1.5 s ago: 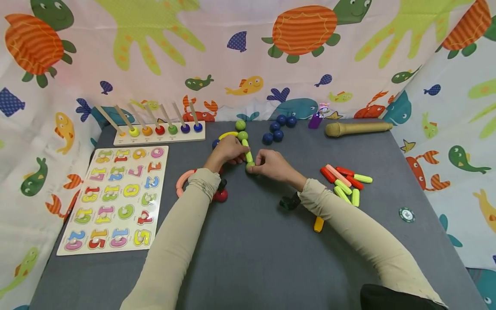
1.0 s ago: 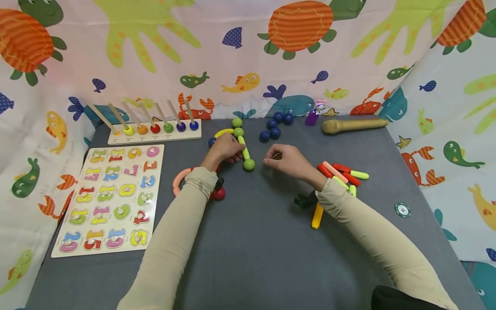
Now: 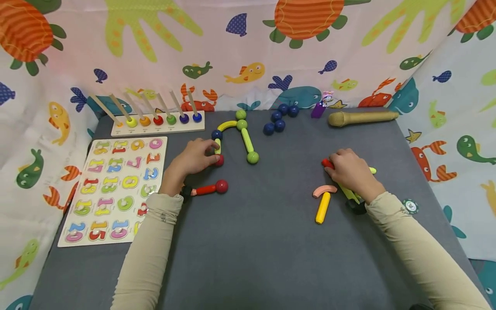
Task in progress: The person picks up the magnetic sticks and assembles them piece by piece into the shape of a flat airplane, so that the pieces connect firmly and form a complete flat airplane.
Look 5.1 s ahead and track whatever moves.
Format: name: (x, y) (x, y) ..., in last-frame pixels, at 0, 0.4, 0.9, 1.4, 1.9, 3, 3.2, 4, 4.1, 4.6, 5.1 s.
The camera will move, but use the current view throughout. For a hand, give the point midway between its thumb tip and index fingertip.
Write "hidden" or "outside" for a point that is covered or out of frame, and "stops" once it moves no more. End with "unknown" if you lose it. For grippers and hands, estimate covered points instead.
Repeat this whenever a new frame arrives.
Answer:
short red magnetic stick: (327, 163) (303, 156) (261, 151) (232, 157) stops
short lime green magnetic stick: (325, 172) (325, 172) (325, 172) (325, 172) (325, 172) (325, 172) (325, 172) (319, 171) (321, 171) (298, 170) (248, 189)
left hand: (222, 153) (224, 160) (222, 160) (221, 159) (221, 159) (219, 159) (212, 161) (217, 189) stops
right hand: (330, 168) (302, 160) (262, 153) (233, 159) (248, 159) (245, 157) (255, 156) (316, 165) (320, 168) (298, 171) (248, 189)

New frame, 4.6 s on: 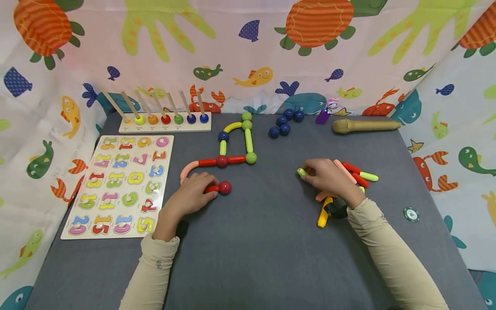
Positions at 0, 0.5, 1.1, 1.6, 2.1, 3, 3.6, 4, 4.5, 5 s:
short lime green magnetic stick: (302, 173) (253, 190) (223, 207) stops
green magnetic ball: (246, 116) (246, 116) (246, 116) (246, 116) (246, 116) (249, 117) (251, 118) (254, 131) (244, 169) (237, 212)
left hand: (221, 189) (222, 188) (222, 188) (221, 190) (219, 193) (219, 191) (227, 190) (232, 191) stops
right hand: (302, 174) (253, 190) (226, 205) (230, 198) (240, 134) (241, 119) (249, 119) (254, 131) (247, 169) (240, 211)

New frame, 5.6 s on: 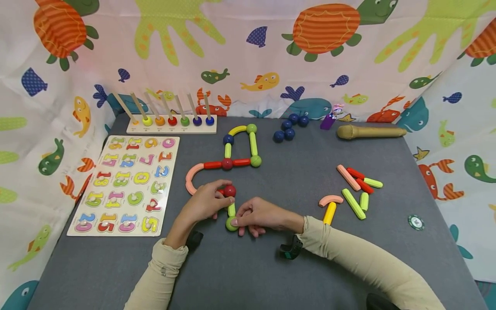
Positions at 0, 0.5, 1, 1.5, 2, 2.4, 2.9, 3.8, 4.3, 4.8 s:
curved pink magnetic stick: (331, 199) (331, 199) (328, 199) (325, 198) (309, 187) (296, 188) (298, 180) (251, 228) stops
long yellow magnetic stick: (329, 214) (329, 214) (329, 214) (329, 214) (329, 217) (314, 216) stops
left hand: (236, 190) (237, 191) (239, 217) (239, 220) (240, 216) (241, 216) (241, 216) (240, 222) stops
right hand: (236, 224) (254, 211) (308, 191) (324, 199) (307, 190) (290, 190) (293, 186) (251, 221) (251, 222) (253, 227)

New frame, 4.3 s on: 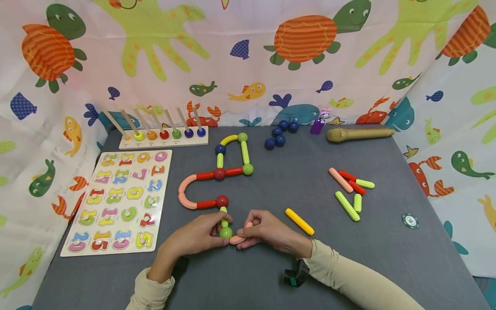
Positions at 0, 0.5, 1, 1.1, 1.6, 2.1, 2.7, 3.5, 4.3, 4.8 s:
dark blue magnetic ball: (270, 144) (270, 144) (270, 144) (270, 144) (270, 144) (269, 145) (261, 170) (257, 226) (258, 230) (258, 230)
left hand: (233, 231) (234, 231) (237, 229) (240, 229) (255, 241) (253, 240) (249, 247) stops
right hand: (244, 230) (246, 235) (263, 225) (269, 215) (274, 159) (268, 148) (261, 168) (257, 226) (285, 210) (292, 216)

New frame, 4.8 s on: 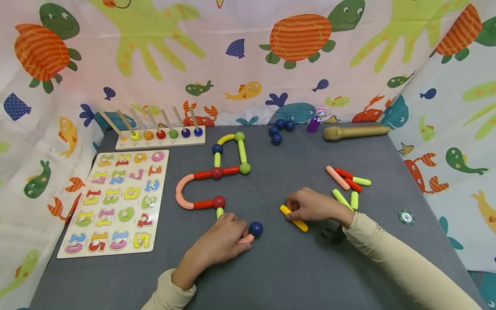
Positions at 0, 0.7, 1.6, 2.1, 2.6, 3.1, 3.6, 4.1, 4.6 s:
curved pink magnetic stick: (246, 239) (241, 244) (243, 243) (244, 253) stops
long yellow magnetic stick: (295, 219) (254, 211) (249, 210) (256, 219) stops
dark blue magnetic ball: (256, 229) (255, 236) (254, 239) (255, 244) stops
dark blue magnetic ball: (277, 139) (277, 139) (277, 139) (277, 139) (275, 141) (277, 145) (265, 162) (254, 184) (252, 194)
left hand: (249, 243) (247, 246) (260, 238) stops
right hand: (289, 215) (259, 208) (255, 205) (271, 155) (273, 144) (274, 146) (263, 162) (253, 187) (251, 193)

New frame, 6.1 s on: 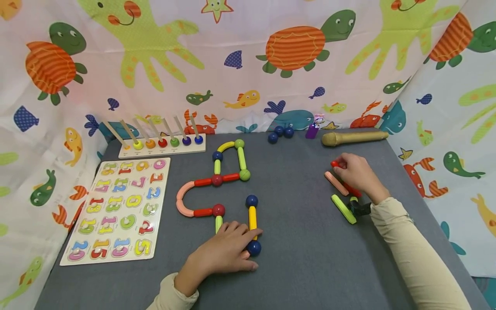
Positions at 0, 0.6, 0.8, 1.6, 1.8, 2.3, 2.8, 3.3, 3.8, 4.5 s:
short red magnetic stick: (336, 164) (270, 166) (250, 178) (235, 203) (234, 207) stops
long straight pink magnetic stick: (336, 183) (336, 183) (336, 183) (336, 183) (336, 183) (336, 183) (323, 180) (310, 177) (297, 174) (264, 168)
left hand: (263, 247) (264, 243) (263, 242) (222, 209) (223, 208) (224, 209) (227, 209) stops
right hand: (334, 167) (270, 168) (250, 179) (235, 204) (233, 208) (234, 209) (296, 171) (322, 172) (300, 161) (275, 162)

